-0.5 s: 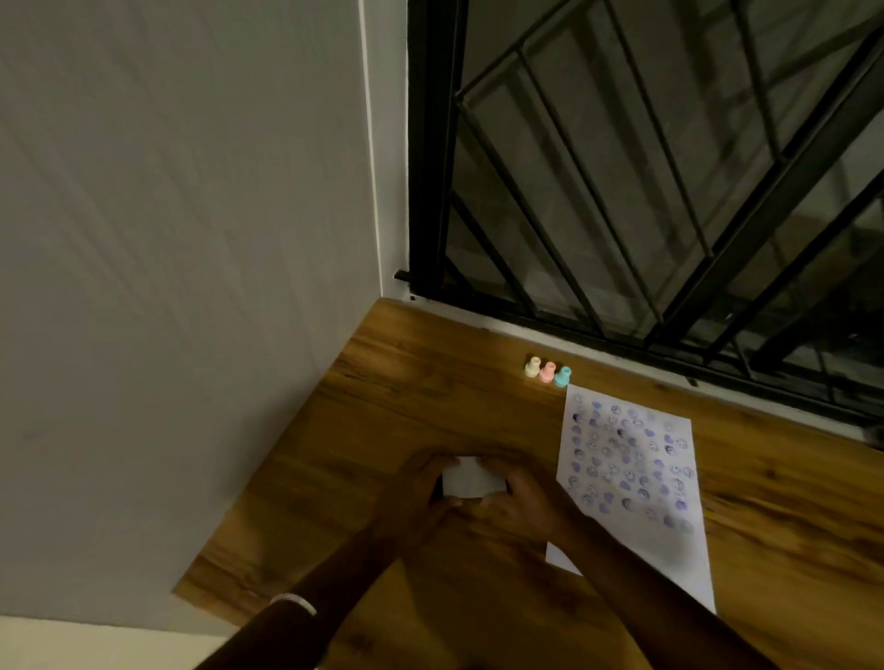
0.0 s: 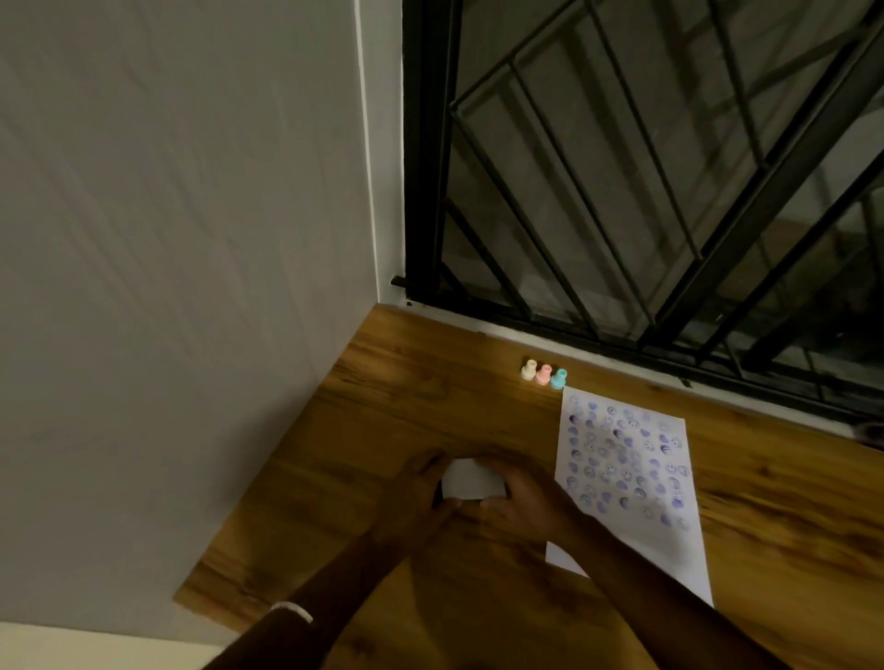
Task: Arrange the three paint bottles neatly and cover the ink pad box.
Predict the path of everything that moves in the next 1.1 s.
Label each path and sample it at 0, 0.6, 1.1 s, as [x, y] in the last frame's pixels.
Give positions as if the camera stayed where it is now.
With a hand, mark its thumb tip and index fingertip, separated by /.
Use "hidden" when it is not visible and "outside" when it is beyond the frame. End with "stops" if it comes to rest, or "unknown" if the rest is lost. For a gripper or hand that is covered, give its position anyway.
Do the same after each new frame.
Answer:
left hand: [460, 491]/[447, 445] [453, 493]/[444, 449] [449, 527]/[457, 501]
right hand: [481, 497]/[479, 454] [483, 502]/[479, 460] [487, 502]/[477, 475]

